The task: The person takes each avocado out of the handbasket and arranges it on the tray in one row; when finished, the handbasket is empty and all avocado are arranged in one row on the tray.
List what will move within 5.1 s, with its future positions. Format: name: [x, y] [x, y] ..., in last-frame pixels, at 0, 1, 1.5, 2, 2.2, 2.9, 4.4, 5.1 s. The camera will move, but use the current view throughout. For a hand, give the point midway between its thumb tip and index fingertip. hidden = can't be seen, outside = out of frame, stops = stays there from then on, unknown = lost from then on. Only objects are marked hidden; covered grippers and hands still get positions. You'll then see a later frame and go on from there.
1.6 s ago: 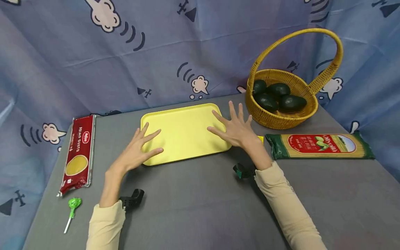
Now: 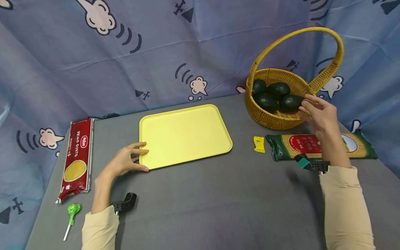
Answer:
dark green avocado: [291, 103] [291, 103] [287, 101] [284, 100] [284, 99] [288, 97] [285, 101] [258, 104]

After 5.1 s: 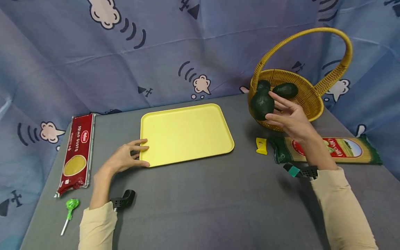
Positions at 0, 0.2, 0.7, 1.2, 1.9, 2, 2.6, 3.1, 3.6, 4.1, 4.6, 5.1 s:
dark green avocado: [262, 105] [252, 107] [231, 113] [217, 116] [197, 113] [195, 113] [175, 114] [159, 118] [147, 116] stops
right hand: [275, 104] [265, 106] [242, 112] [227, 114] [207, 111] [204, 111] [184, 111] [167, 115] [154, 114] [156, 112] [169, 111] [208, 111]

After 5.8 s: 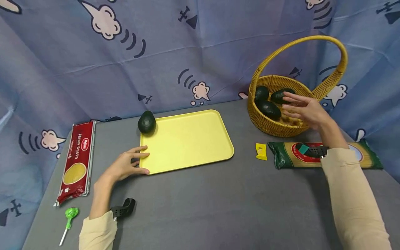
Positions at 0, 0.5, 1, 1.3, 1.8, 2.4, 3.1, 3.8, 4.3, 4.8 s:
dark green avocado: [269, 109] [269, 109] [266, 106] [265, 106] [268, 107] [273, 110] [275, 109] [278, 108] [276, 110] [258, 118]
right hand: [289, 100] [283, 101] [274, 100] [275, 100] [278, 102] [282, 104] [284, 104] [288, 104] [288, 108] [270, 117]

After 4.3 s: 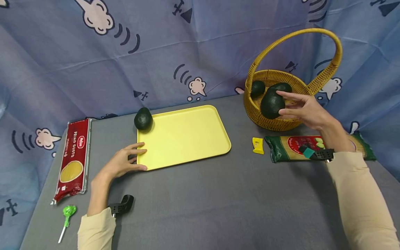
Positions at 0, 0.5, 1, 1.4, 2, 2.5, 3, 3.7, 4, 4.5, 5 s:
dark green avocado: [273, 105] [254, 113] [227, 120] [207, 122] [189, 121] [183, 116] [178, 114] [164, 116] stops
right hand: [284, 103] [267, 112] [238, 119] [216, 122] [198, 120] [193, 113] [187, 111] [172, 112] [169, 112] [170, 110] [186, 109]

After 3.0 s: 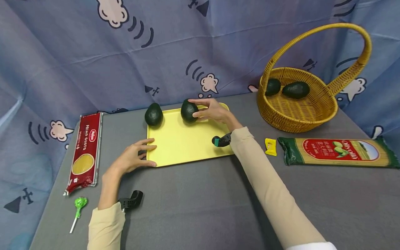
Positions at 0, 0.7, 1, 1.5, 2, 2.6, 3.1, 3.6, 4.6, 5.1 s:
dark green avocado: [189, 111] [175, 113] stops
dark green avocado: [296, 90] [296, 90] [296, 90] [296, 90] [296, 90] [296, 90] [296, 90] [296, 90] [291, 94] [288, 101]
right hand: [198, 108] [183, 109] [180, 108] [181, 107] [197, 106] [242, 113] [308, 95] [314, 82] [298, 86] [296, 95]

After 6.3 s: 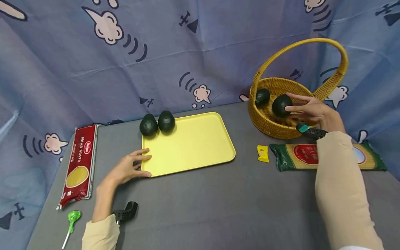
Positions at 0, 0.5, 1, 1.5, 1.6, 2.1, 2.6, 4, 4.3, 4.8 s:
dark green avocado: [282, 106] [283, 107] [268, 105] [230, 115] [223, 116] [207, 123] [201, 117] [183, 118] stops
right hand: [292, 101] [295, 103] [280, 103] [241, 113] [235, 114] [217, 118] [209, 113] [194, 115] [196, 114] [217, 114]

